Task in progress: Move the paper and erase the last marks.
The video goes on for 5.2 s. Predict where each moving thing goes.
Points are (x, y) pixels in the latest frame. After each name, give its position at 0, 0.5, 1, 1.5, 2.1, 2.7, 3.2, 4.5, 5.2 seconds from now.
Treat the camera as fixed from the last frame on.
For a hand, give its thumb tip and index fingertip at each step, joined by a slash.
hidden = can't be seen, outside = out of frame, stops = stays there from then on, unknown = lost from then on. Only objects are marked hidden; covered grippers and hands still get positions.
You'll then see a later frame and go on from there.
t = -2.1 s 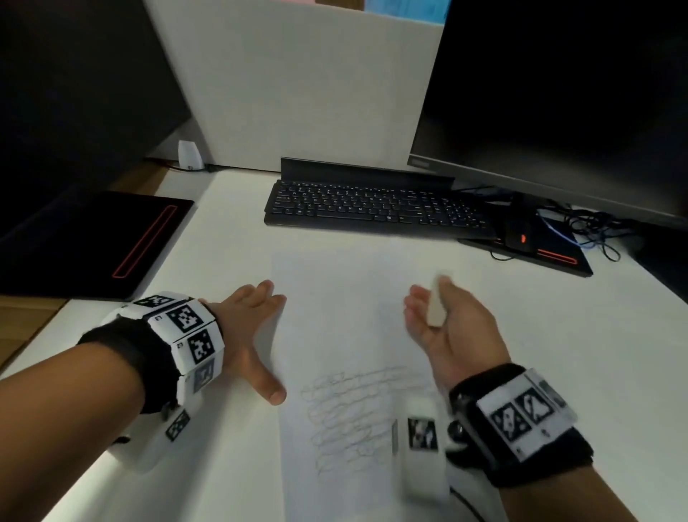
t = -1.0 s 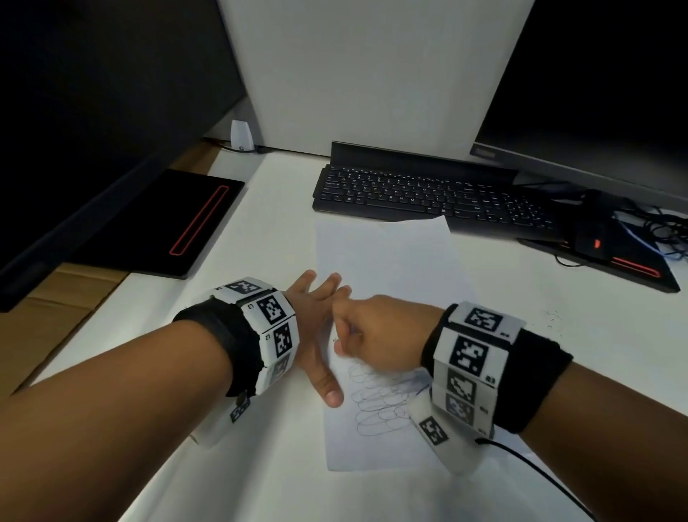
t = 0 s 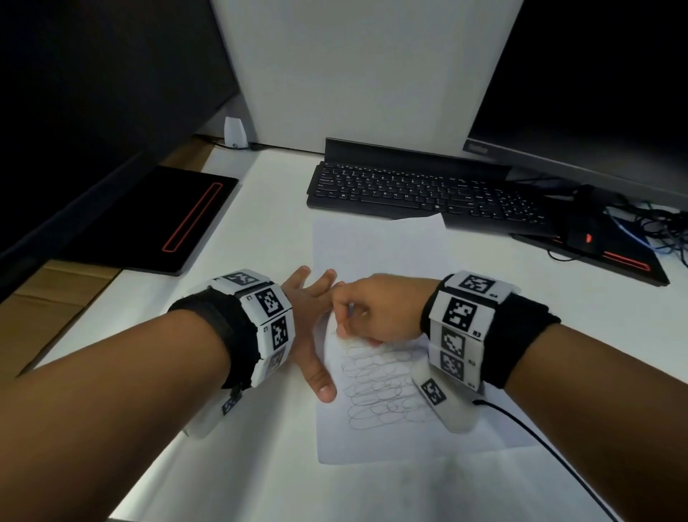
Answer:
small white eraser: (347, 338) (348, 362) (353, 337) (360, 332) (368, 334) (366, 352) (368, 325) (376, 354) (388, 329)
left hand: (328, 397)/(353, 294) (329, 393)/(353, 290) (324, 402)/(353, 289) (325, 403)/(350, 288) (326, 398)/(346, 283) (351, 389)/(358, 287) (358, 393)/(364, 293) stops
right hand: (333, 331)/(344, 332) (335, 354)/(346, 353) (342, 333)/(352, 331) (348, 329)/(356, 330) (353, 331)/(362, 330) (350, 349)/(361, 347) (354, 323)/(363, 325) (361, 345)/(372, 342) (378, 329)/(388, 327)

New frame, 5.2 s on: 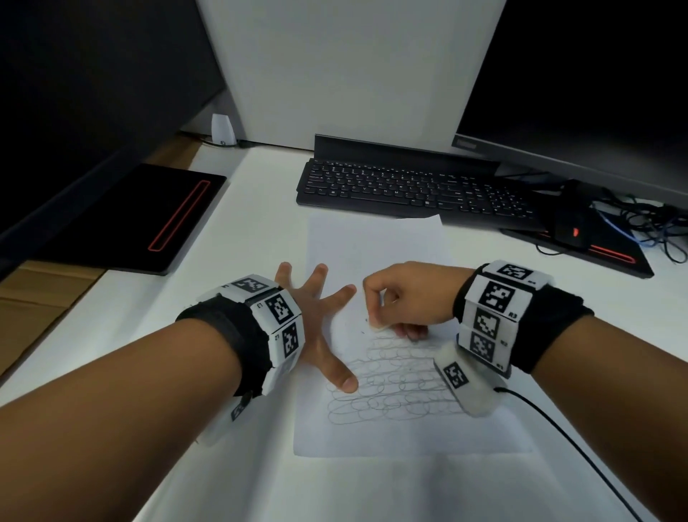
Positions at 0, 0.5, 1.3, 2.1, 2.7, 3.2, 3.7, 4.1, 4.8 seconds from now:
small white eraser: (378, 325) (384, 326) (378, 335) (402, 296) (395, 324) (399, 311) (406, 303) (400, 322) (408, 328)
left hand: (352, 387)/(351, 283) (351, 387)/(352, 284) (351, 386)/(351, 282) (352, 388)/(351, 283) (383, 392)/(383, 288) (387, 392)/(386, 289) (386, 393)/(383, 284) (386, 396)/(394, 293) (384, 396)/(390, 291)
right hand: (368, 325)/(378, 323) (367, 341)/(376, 338) (365, 346)/(362, 349) (387, 315)/(389, 314) (383, 339)/(382, 339) (388, 329)/(384, 328) (395, 324)/(392, 325) (389, 339)/(386, 338) (398, 344)/(394, 343)

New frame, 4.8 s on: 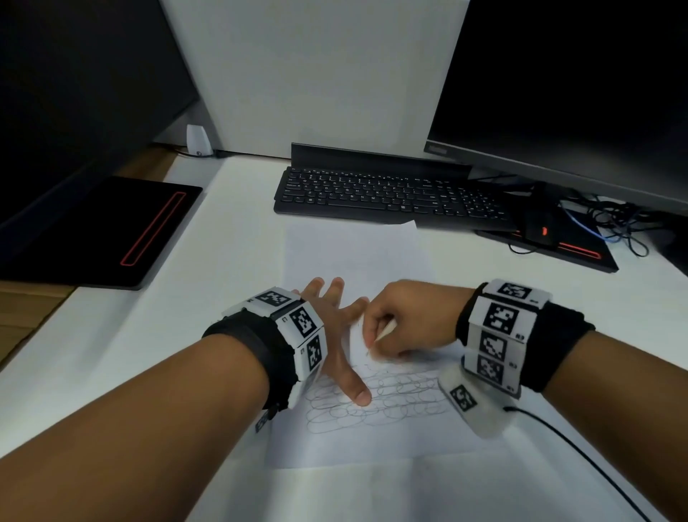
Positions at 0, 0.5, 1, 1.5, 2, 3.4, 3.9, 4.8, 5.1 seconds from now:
small white eraser: (385, 332) (384, 338) (403, 309) (410, 313) (404, 338) (415, 332) (414, 339) (426, 344) (428, 345)
left hand: (363, 401)/(368, 295) (364, 399)/(368, 295) (365, 401)/(368, 295) (365, 402)/(368, 295) (365, 403)/(368, 295) (415, 409)/(407, 304) (415, 408)/(404, 300) (414, 409)/(400, 295) (415, 408)/(400, 295)
right hand: (375, 348)/(371, 347) (374, 353)/(370, 354) (391, 329)/(387, 329) (397, 332)/(395, 331) (394, 358)/(392, 355) (410, 348)/(404, 346) (414, 354)/(406, 353) (420, 361)/(415, 359) (424, 362)/(417, 359)

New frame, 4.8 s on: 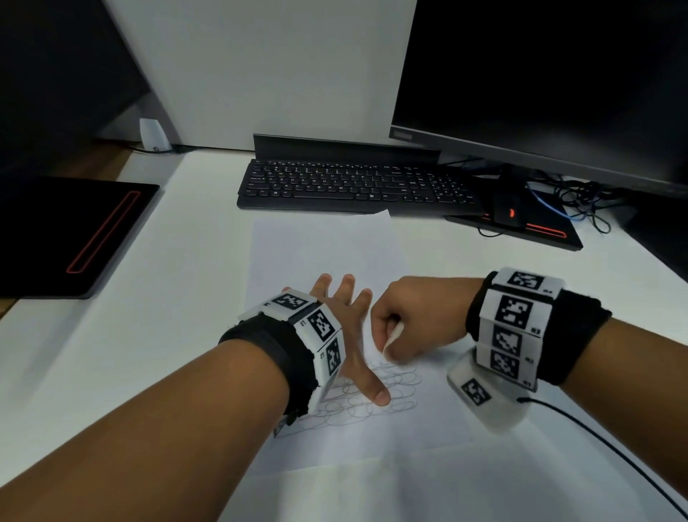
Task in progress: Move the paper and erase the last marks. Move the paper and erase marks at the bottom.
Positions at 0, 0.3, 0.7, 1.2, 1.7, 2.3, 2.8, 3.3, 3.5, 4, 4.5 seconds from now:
small white eraser: (394, 335) (397, 336) (408, 314) (409, 335) (414, 319) (410, 329) (316, 294) (426, 309) (364, 317) (407, 312) (442, 290)
left hand: (384, 401)/(369, 286) (385, 400)/(369, 286) (386, 400)/(369, 288) (384, 399)/(370, 287) (389, 401)/(394, 300) (379, 396)/(387, 293) (245, 422)/(263, 286) (243, 425)/(260, 290) (245, 433)/(261, 288) (247, 426)/(262, 290) (248, 427)/(262, 289)
right hand: (389, 352)/(384, 350) (394, 353)/(386, 350) (401, 332)/(397, 330) (403, 354)/(397, 352) (409, 335)/(405, 335) (402, 353)/(398, 349) (289, 306)/(296, 306) (420, 279)/(403, 286) (373, 291)/(357, 285) (416, 288)/(399, 278) (453, 266)/(429, 264)

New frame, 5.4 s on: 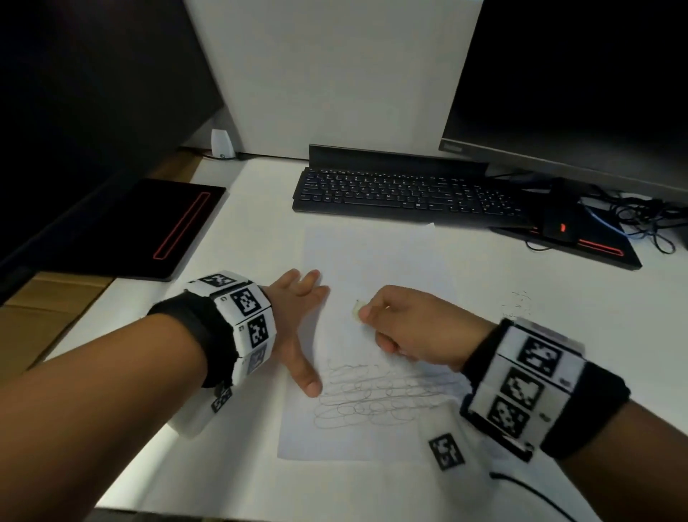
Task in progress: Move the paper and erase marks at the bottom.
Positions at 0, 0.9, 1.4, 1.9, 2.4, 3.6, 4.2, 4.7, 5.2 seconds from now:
small white eraser: (359, 311) (326, 350) (326, 357) (328, 385) (340, 369) (352, 355) (349, 375) (363, 360) (374, 341)
left hand: (315, 393)/(325, 283) (305, 417)/(337, 297) (306, 417)/(338, 300) (305, 416)/(334, 297) (303, 416)/(334, 296) (330, 423)/(357, 310) (325, 435)/(357, 316) (324, 429)/(356, 310) (324, 430)/(357, 310)
right hand: (355, 304)/(368, 329) (317, 343)/(326, 347) (319, 354)/(331, 356) (322, 377)/(331, 375) (330, 363)/(338, 363) (331, 368)/(339, 366) (336, 378)/(346, 377) (345, 368)/(352, 371) (356, 354)/(361, 356)

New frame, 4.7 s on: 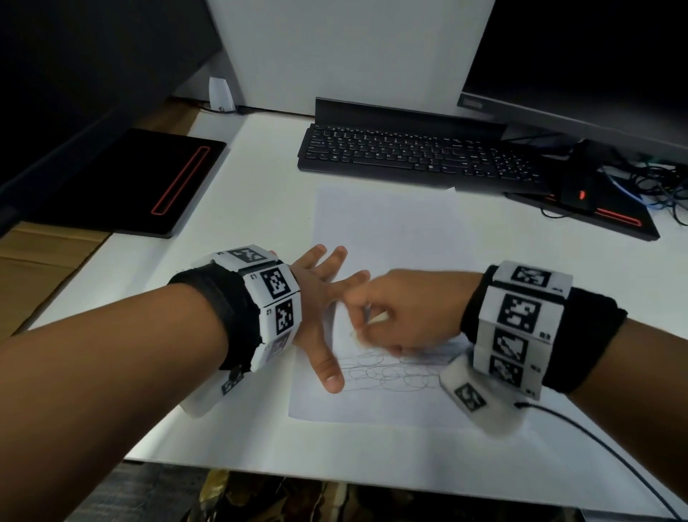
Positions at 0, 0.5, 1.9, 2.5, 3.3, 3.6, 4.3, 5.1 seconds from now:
small white eraser: (373, 322) (385, 303) (409, 306) (419, 299) (425, 295) (431, 292) (426, 332) (453, 298)
left hand: (332, 388)/(364, 273) (332, 389)/(366, 273) (336, 388)/(366, 269) (338, 387)/(366, 266) (384, 387)/(418, 278) (384, 386)/(419, 274) (378, 389)/(410, 275) (378, 390)/(407, 274)
right hand: (354, 329)/(362, 332) (366, 315)/(371, 318) (392, 319)/(398, 320) (404, 305)/(414, 306) (407, 308)/(411, 310) (412, 308)/(418, 310) (409, 339)/(414, 338) (432, 314)/(437, 315)

